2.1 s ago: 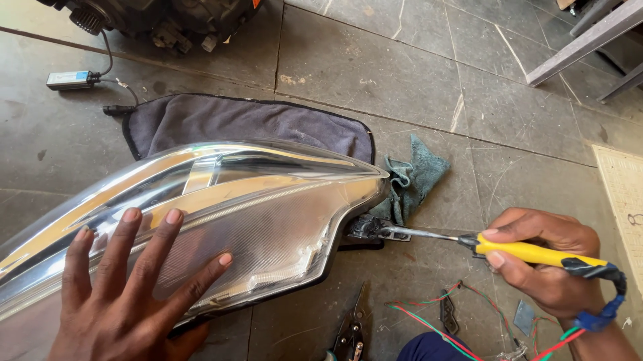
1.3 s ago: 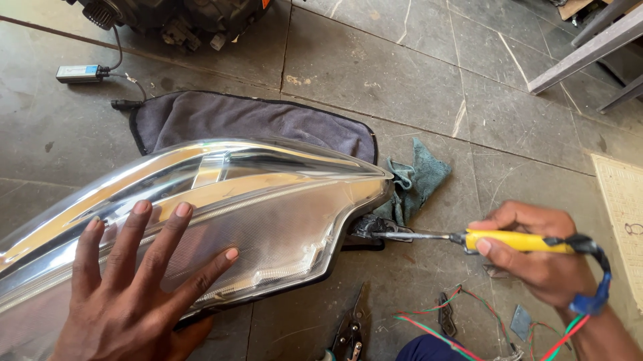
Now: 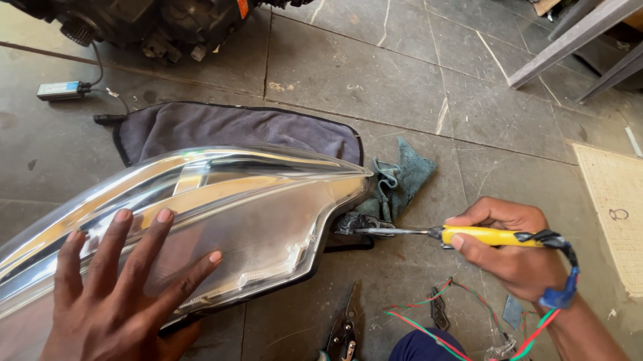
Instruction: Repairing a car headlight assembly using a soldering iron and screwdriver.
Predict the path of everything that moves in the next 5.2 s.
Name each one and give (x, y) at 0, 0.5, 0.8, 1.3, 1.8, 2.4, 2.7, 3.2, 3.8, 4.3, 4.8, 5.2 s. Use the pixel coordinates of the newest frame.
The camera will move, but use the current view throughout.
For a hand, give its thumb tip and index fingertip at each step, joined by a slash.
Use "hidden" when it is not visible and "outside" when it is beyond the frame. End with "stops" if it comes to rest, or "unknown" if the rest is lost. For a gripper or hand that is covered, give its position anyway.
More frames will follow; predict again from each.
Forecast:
yellow soldering iron: (472, 236) (473, 249) (476, 239) (476, 252) (477, 245) (476, 247) (475, 247) (466, 249) (446, 270) (383, 302) (381, 303) (391, 303)
left hand: (211, 330)/(211, 257) (216, 332)/(212, 260) (219, 331)/(216, 261) (219, 330)/(215, 260) (218, 331)/(216, 262) (218, 331)/(216, 262) (219, 330)/(217, 261) (221, 331)/(217, 261) (217, 325)/(216, 260) (219, 326)/(216, 259) (219, 320)/(220, 257) (224, 326)/(219, 259)
right hand: (457, 242)/(454, 232) (453, 252)/(452, 239) (458, 243)/(457, 232) (457, 254)/(458, 242) (457, 246)/(458, 237) (457, 246)/(456, 239) (457, 247)/(457, 241) (449, 255)/(448, 243) (433, 262)/(443, 254) (376, 299)/(380, 299) (379, 295)/(383, 302) (385, 299)/(389, 293)

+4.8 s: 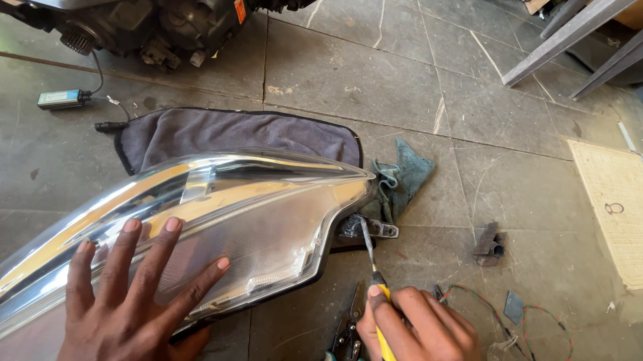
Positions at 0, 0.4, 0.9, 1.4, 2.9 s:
yellow soldering iron: (380, 306) (390, 306) (418, 306) (433, 301) (456, 197)
right hand: (377, 297)/(381, 304) (384, 302)/(388, 295) (408, 305)/(415, 289) (427, 293)/(437, 286) (431, 208)/(446, 213)

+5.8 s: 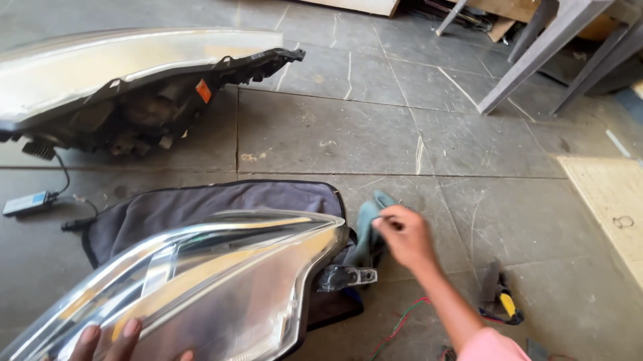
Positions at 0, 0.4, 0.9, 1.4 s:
clear chrome headlight assembly: hidden (146, 326) (122, 358) outside
teal rag: (369, 226) (334, 241) (321, 266) (335, 269)
right hand: (372, 224)/(375, 220) (340, 275)/(343, 268) (325, 272)/(331, 253) (342, 279)/(346, 262)

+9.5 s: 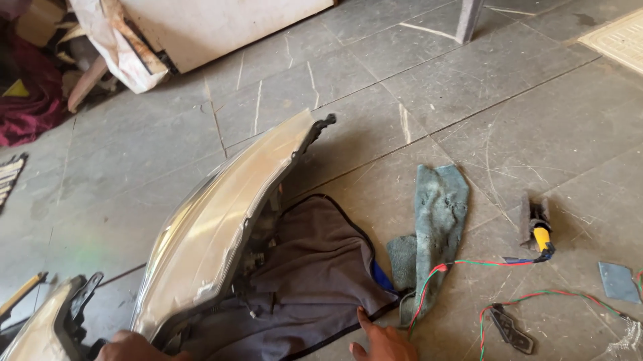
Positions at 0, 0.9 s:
cloudy yellowed headlight assembly: (219, 241) (186, 202)
purple-grey towel: (306, 276) (247, 305)
left hand: (178, 356)/(120, 350) (61, 307)/(53, 239)
right hand: (355, 350)/(359, 306) (238, 285)/(234, 266)

